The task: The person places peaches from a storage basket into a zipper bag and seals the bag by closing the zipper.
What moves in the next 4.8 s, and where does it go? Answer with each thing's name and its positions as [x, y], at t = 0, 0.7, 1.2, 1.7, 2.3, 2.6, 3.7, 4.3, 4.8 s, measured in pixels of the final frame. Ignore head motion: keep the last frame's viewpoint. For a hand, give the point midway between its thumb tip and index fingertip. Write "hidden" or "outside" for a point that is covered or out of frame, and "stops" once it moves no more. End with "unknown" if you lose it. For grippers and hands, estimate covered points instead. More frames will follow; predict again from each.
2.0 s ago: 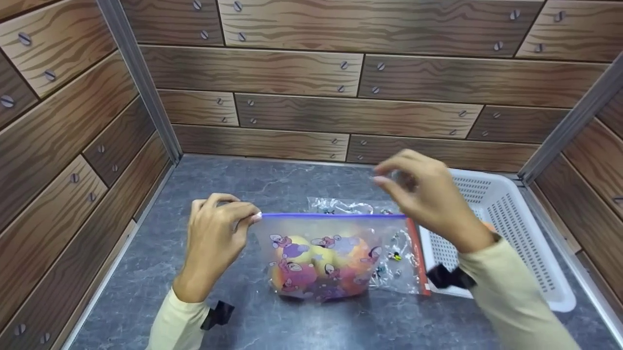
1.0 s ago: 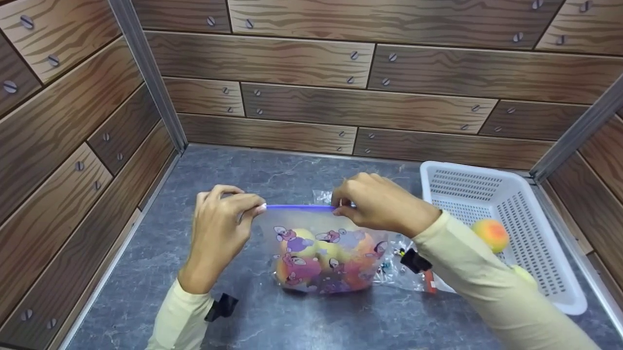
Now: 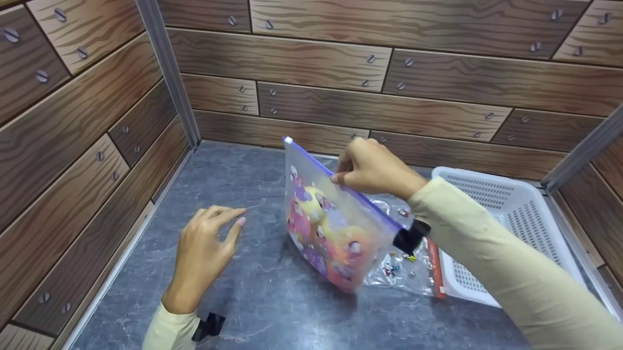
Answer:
purple-zipper cartoon bag of peaches: [331, 222] [247, 195] [241, 196] [265, 207] [270, 216] stops
clear red-zipper cartoon bag: [395, 253] [395, 253] [395, 253] [395, 253] [395, 253] [395, 253] [378, 238] [360, 249] [358, 253]
left hand: [256, 220] [210, 232] [206, 229] [247, 230] [285, 241] [301, 246] [371, 286] [360, 293] [357, 293]
right hand: [343, 186] [253, 153] [282, 182] [315, 207] [328, 225] [334, 222] [382, 263] [394, 258] [408, 264]

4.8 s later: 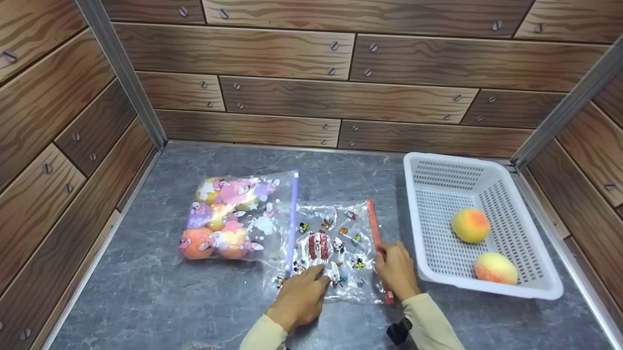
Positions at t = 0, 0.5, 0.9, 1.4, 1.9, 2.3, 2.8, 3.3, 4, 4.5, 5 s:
clear red-zipper cartoon bag: [328, 251] [327, 252] [325, 252] [322, 252] [318, 247] [317, 245] [315, 247] [314, 248] [312, 247] stops
left hand: [335, 287] [334, 287] [333, 288] [349, 286] [370, 255] [368, 244] [367, 247] [362, 251] [356, 252] stops
right hand: [384, 253] [390, 254] [388, 255] [384, 251] [376, 241] [374, 238] [369, 241] [362, 244] [365, 247] [362, 249] [357, 249]

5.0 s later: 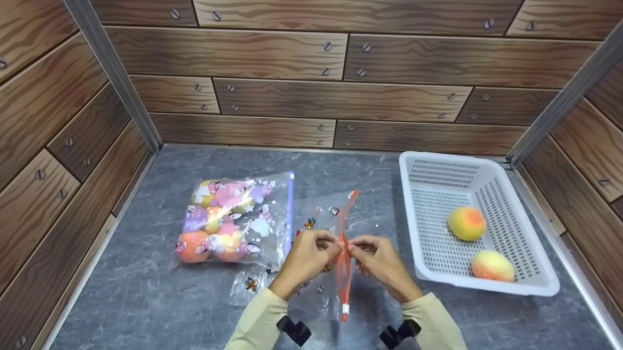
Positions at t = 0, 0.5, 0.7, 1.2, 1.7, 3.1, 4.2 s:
clear red-zipper cartoon bag: [307, 253] [307, 253] [306, 254] [316, 255] [317, 256] [321, 258] [316, 257]
left hand: [350, 248] [345, 250] [343, 250] [310, 245] [288, 246] [316, 247] [324, 248]
right hand: [354, 249] [357, 253] [356, 252] [378, 243] [397, 243] [386, 247] [491, 259]

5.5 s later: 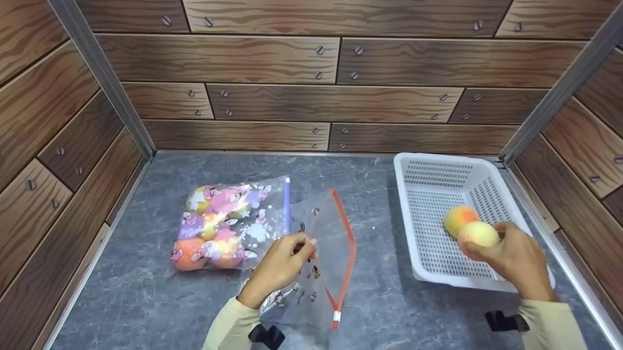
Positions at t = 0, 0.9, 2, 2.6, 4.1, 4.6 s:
clear red-zipper cartoon bag: [311, 261] [311, 264] [311, 268] [313, 272] [314, 277] [314, 277]
pale yellow-pink peach: [479, 240] [375, 230] [348, 240] [348, 242] [305, 267] [304, 266]
right hand: [482, 240] [390, 232] [359, 240] [359, 241] [466, 205] [473, 219]

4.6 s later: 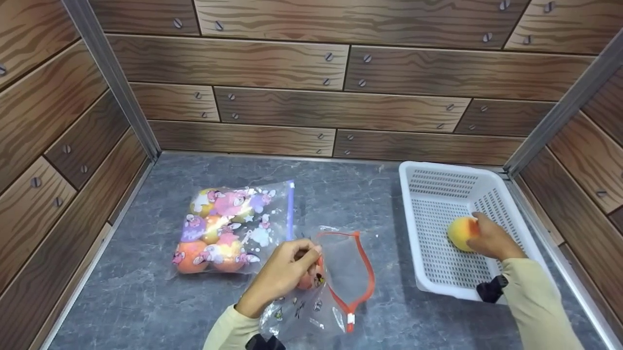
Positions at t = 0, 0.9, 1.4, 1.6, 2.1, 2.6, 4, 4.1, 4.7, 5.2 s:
deep yellow peach with red blush: [466, 233] [453, 245] [453, 246] [454, 246] [452, 223] [433, 214] [367, 258] [366, 259] [359, 265] [337, 285]
right hand: [477, 231] [456, 241] [457, 242] [459, 241] [458, 220] [445, 215] [382, 260] [380, 261] [373, 266] [388, 261]

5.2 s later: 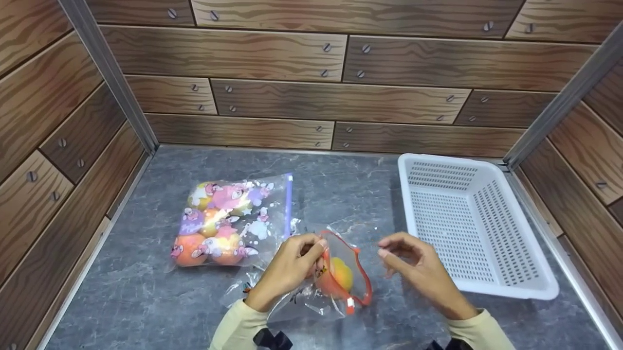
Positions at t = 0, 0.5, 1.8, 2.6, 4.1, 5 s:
clear red-zipper cartoon bag: [311, 280] [313, 282] [321, 273] [327, 268] [347, 256] [348, 256]
pale yellow-pink peach: hidden hidden [305, 270] [305, 271] [321, 280] [325, 282]
deep yellow peach with red blush: [334, 277] [334, 276] [334, 262] [323, 245] [318, 252] [314, 258]
left hand: [336, 254] [336, 252] [335, 231] [328, 218] [301, 185] [287, 210]
right hand: [385, 253] [367, 295] [371, 274] [381, 233] [404, 223] [431, 223]

